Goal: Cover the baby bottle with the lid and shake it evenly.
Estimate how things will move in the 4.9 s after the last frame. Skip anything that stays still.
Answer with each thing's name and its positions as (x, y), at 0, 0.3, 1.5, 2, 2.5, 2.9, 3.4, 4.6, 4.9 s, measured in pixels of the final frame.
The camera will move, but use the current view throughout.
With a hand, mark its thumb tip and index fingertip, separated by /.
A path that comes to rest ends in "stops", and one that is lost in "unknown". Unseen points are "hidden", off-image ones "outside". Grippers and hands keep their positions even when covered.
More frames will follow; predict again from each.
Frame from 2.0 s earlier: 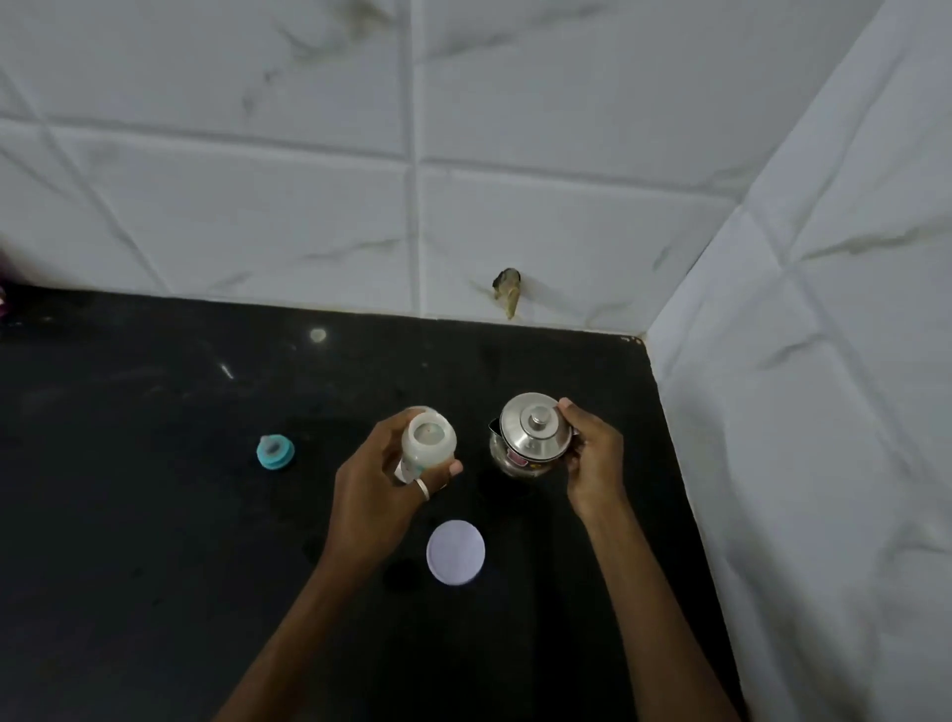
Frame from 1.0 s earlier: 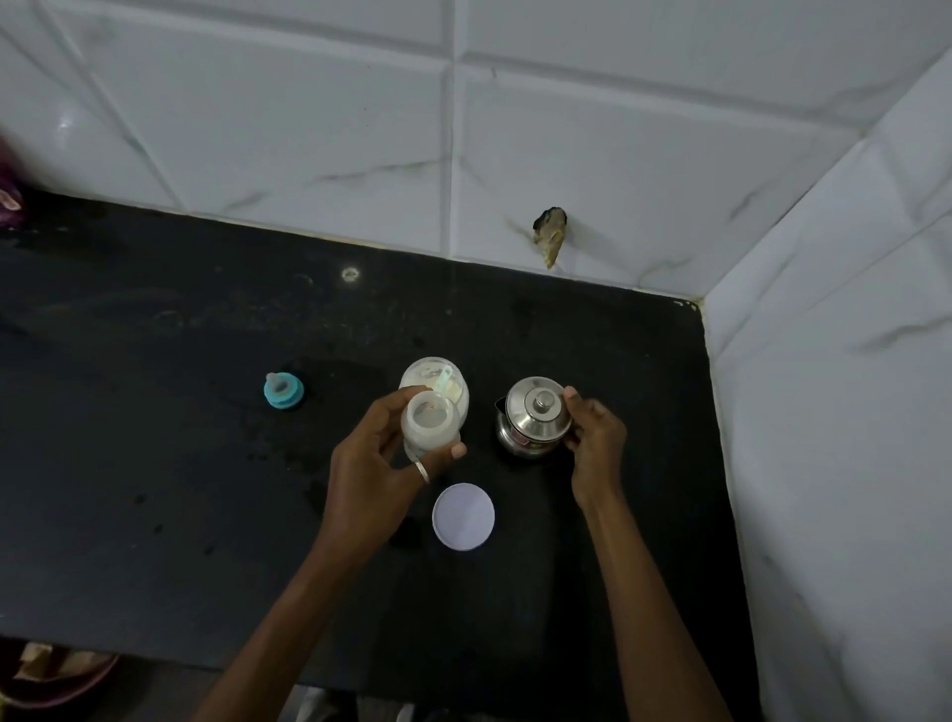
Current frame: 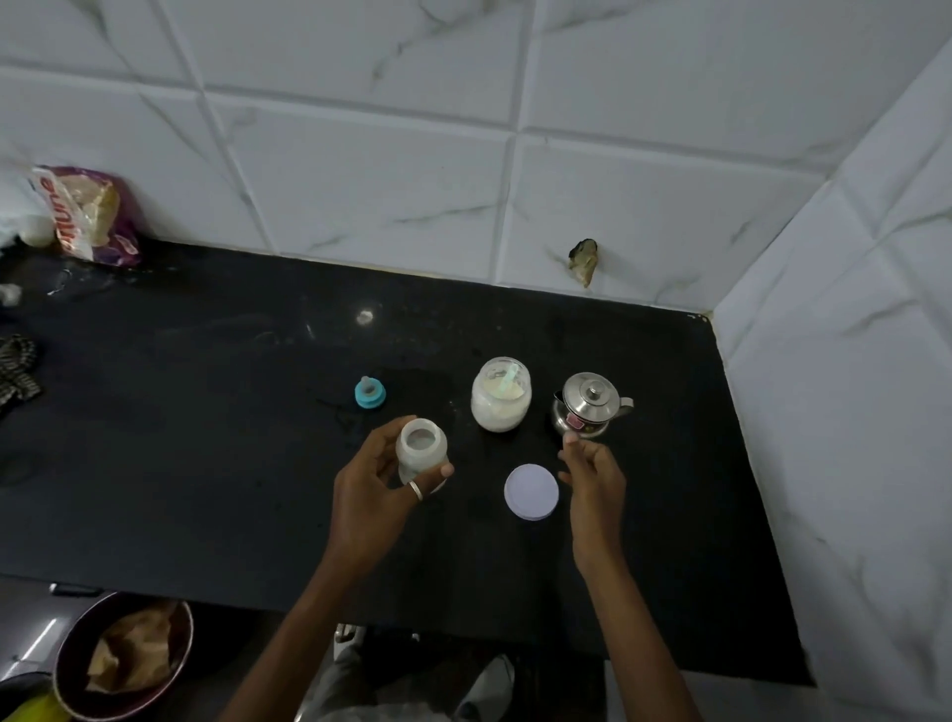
clear baby bottle: (421, 451) (343, 434) (265, 384) (272, 383) (280, 376) (291, 302) (227, 191) (191, 145) (197, 148)
blue bottle lid with nipple: (369, 392) (369, 392) (369, 392) (364, 393) (374, 372) (340, 250) (211, 72) (224, 85) (216, 78)
left hand: (446, 474)/(418, 421) (363, 454)/(350, 408) (282, 398)/(272, 363) (290, 396)/(278, 361) (299, 389)/(286, 354) (312, 311)/(295, 274) (241, 190)/(238, 145) (195, 110)/(212, 69) (214, 123)/(221, 79)
right hand: (568, 435)/(560, 450) (493, 435)/(491, 444) (340, 401)/(372, 362) (356, 405)/(366, 372) (363, 380)/(374, 355) (324, 263)/(337, 232) (187, 78)/(214, 21) (217, 94)/(220, 47) (166, 79)/(229, 58)

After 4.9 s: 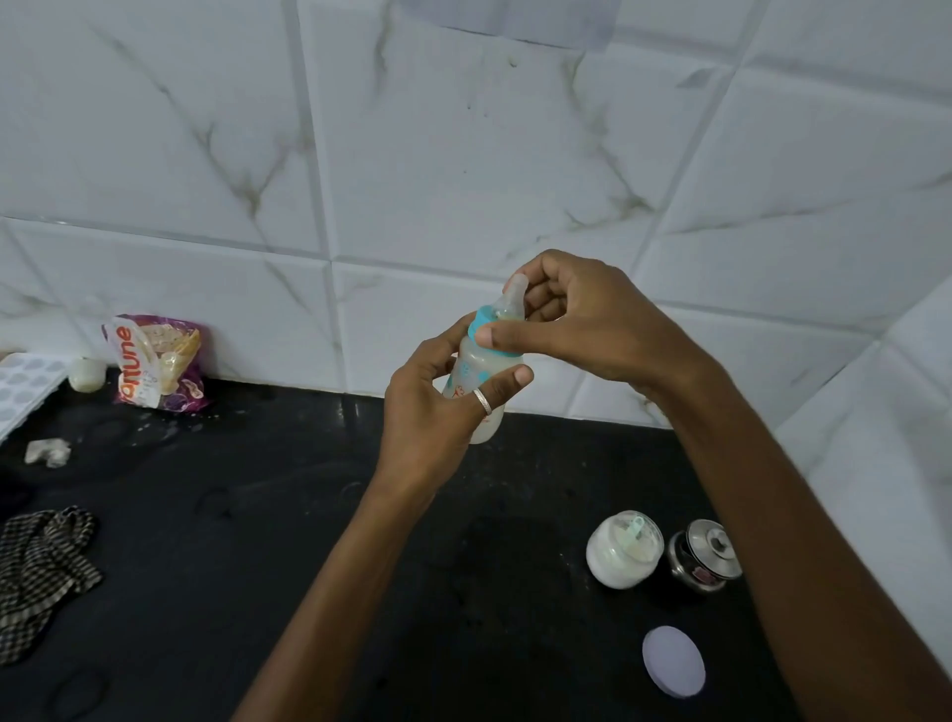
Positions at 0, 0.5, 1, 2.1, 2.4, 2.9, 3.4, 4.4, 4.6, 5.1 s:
clear baby bottle: (476, 378) (483, 387) (474, 382) (479, 400) (464, 380) (488, 409) (491, 398) (481, 398) stops
blue bottle lid with nipple: (498, 317) (492, 320) (483, 323) (485, 330) (485, 331) (490, 340) (503, 336) (505, 348) stops
left hand: (523, 369)/(488, 311) (509, 369)/(495, 325) (508, 370)/(455, 308) (504, 371)/(486, 352) (503, 373)/(463, 340) (491, 366)/(508, 358) (517, 391)/(508, 361) (492, 405)/(479, 353) stops
right hand: (481, 331)/(505, 298) (527, 306)/(503, 270) (497, 334)/(491, 294) (483, 342)/(477, 318) (474, 340)/(478, 318) (498, 341)/(477, 316) (498, 336)/(481, 312) (480, 340)/(494, 332) stops

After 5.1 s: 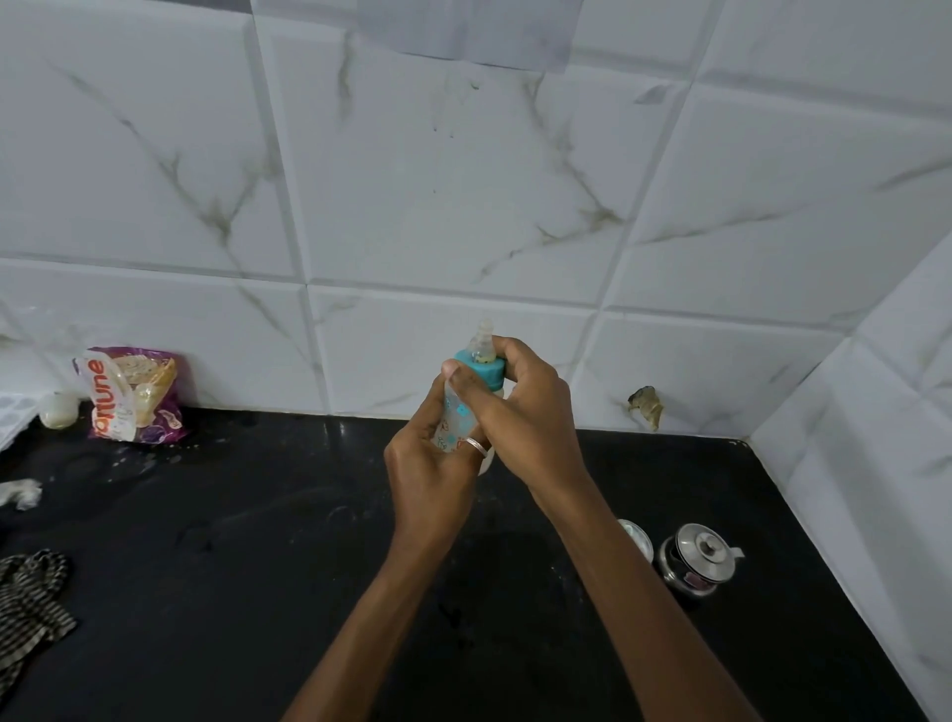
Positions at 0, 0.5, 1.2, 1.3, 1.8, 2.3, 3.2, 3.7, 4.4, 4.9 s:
clear baby bottle: (460, 417) (451, 431) (513, 536) (532, 546) (589, 628) (582, 597) (484, 544) (513, 524) (530, 518) (529, 538)
blue bottle lid with nipple: (480, 363) (466, 379) (526, 481) (544, 493) (598, 559) (619, 532) (524, 485) (555, 462) (571, 458) (564, 471)
left hand: (475, 423)/(452, 369) (487, 422)/(458, 373) (543, 529)/(519, 470) (565, 544)/(537, 481) (567, 599)/(566, 562) (465, 592)/(481, 569) (377, 514)/(414, 521) (398, 504)/(432, 503) (422, 512)/(456, 513) (423, 521)/(457, 521)
right hand: (452, 360)/(468, 347) (480, 386)/(499, 359) (520, 565)/(528, 487) (521, 574)/(539, 490) (568, 632)/(579, 557) (583, 584)/(582, 532) (486, 522)/(491, 486) (518, 501)/(520, 468) (541, 501)/(537, 457) (539, 514)/(539, 470)

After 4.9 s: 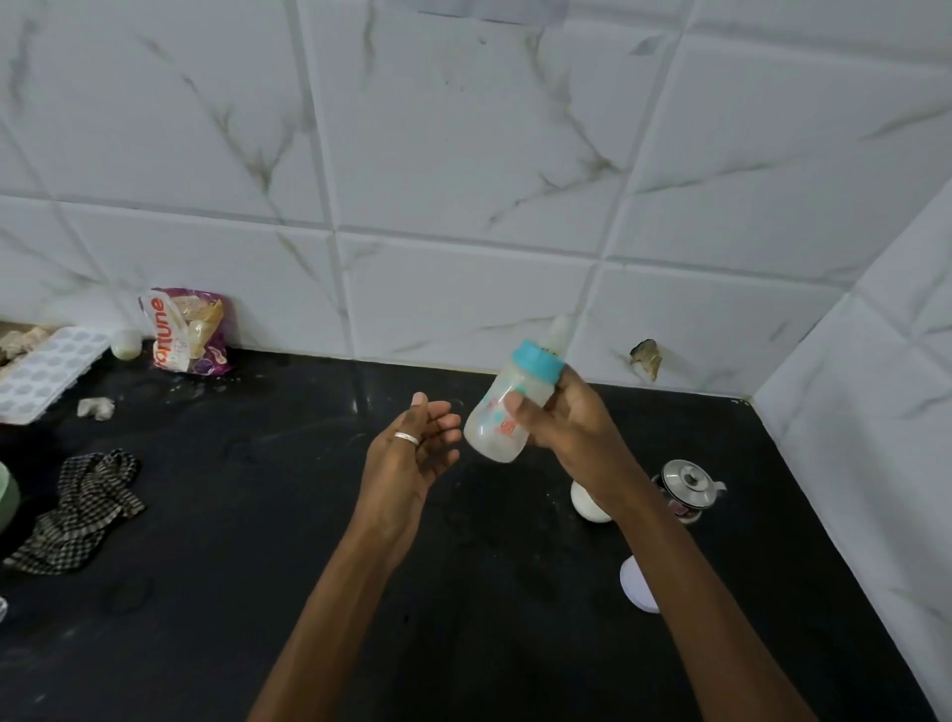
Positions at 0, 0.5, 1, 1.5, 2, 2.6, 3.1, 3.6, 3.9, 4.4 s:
clear baby bottle: (507, 412) (524, 382) (541, 372) (516, 412) (513, 439) (526, 448) (564, 437) (523, 464) (516, 465) (521, 442)
blue bottle lid with nipple: (538, 359) (573, 343) (593, 339) (552, 362) (547, 391) (568, 406) (611, 404) (559, 414) (548, 412) (560, 399)
left hand: (421, 394)/(452, 407) (419, 397)/(449, 411) (424, 392)/(453, 404) (425, 386)/(449, 397) (430, 384)/(453, 398) (433, 391)/(454, 404) (446, 406)/(466, 416) (453, 411)/(472, 422) (453, 412)/(473, 423) (448, 402)/(469, 413)
right hand: (513, 386)/(520, 364) (526, 366)/(539, 345) (542, 362)/(541, 344) (520, 391)/(521, 369) (517, 421)/(522, 392) (525, 434)/(534, 406) (578, 418)/(567, 402) (534, 443)/(533, 415) (521, 448)/(526, 413) (517, 428)/(528, 401)

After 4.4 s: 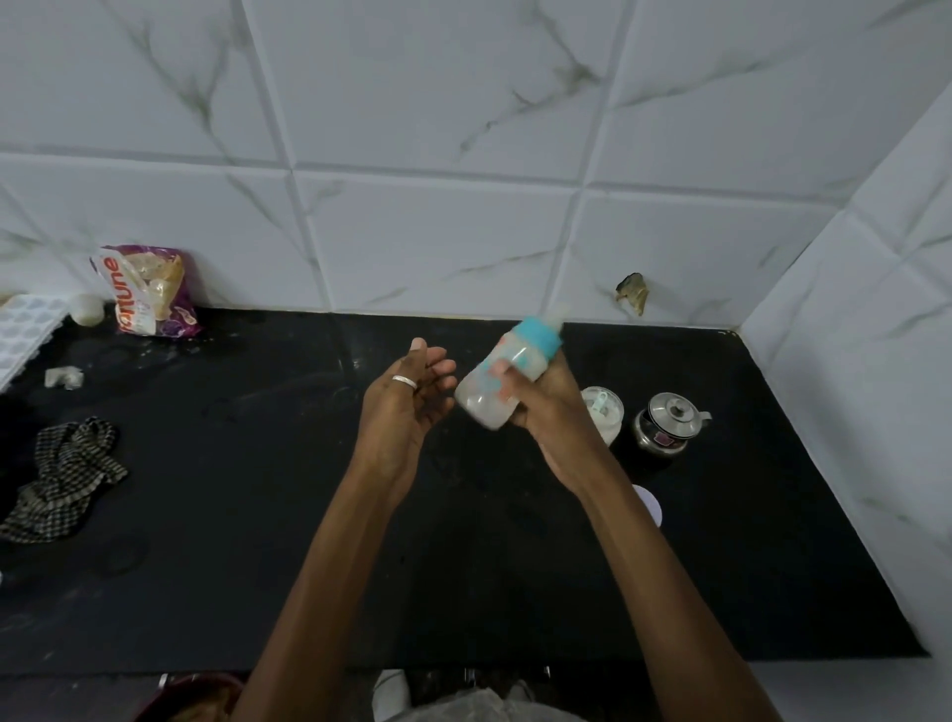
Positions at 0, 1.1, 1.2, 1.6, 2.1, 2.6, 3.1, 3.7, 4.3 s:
clear baby bottle: (500, 381) (502, 366) (478, 396) (475, 396) (473, 410) (506, 375) (483, 413) (487, 411) (484, 405)
blue bottle lid with nipple: (538, 335) (539, 335) (497, 350) (496, 350) (489, 361) (549, 351) (506, 367) (510, 363) (507, 359)
right hand: (494, 367)/(507, 339) (494, 353)/(505, 339) (468, 378)/(478, 356) (470, 374)/(475, 359) (469, 388)/(475, 368) (514, 355)/(513, 348) (481, 385)/(486, 370) (486, 385)/(489, 367) (482, 379)/(484, 364)

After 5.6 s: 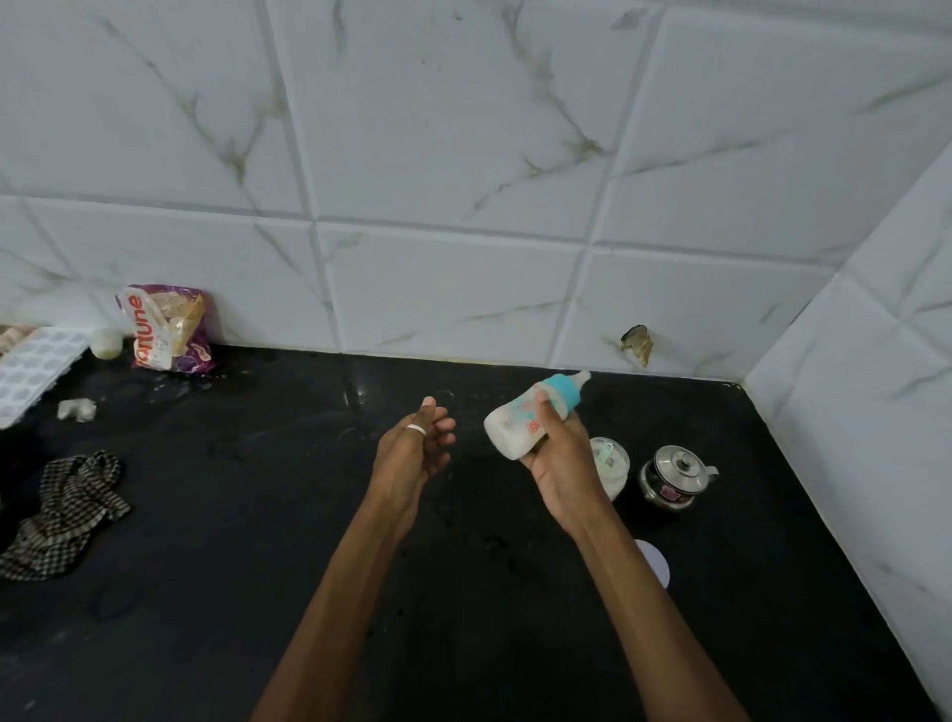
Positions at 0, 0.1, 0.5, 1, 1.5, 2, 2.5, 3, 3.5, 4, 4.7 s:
clear baby bottle: (522, 423) (504, 440) (494, 452) (525, 419) (511, 427) (497, 456) (507, 435) (516, 421) (494, 447) (493, 454) (514, 433)
blue bottle lid with nipple: (564, 390) (532, 395) (513, 401) (568, 386) (549, 389) (519, 407) (542, 395) (557, 387) (525, 403) (519, 409) (552, 398)
right hand: (533, 398)/(528, 389) (506, 414)/(510, 398) (494, 424)/(498, 404) (530, 399)/(534, 386) (516, 407)/(522, 391) (493, 433)/(501, 413) (508, 415)/(515, 397) (523, 398)/(524, 391) (498, 418)/(505, 405) (494, 424)/(504, 410) (525, 411)/(529, 401)

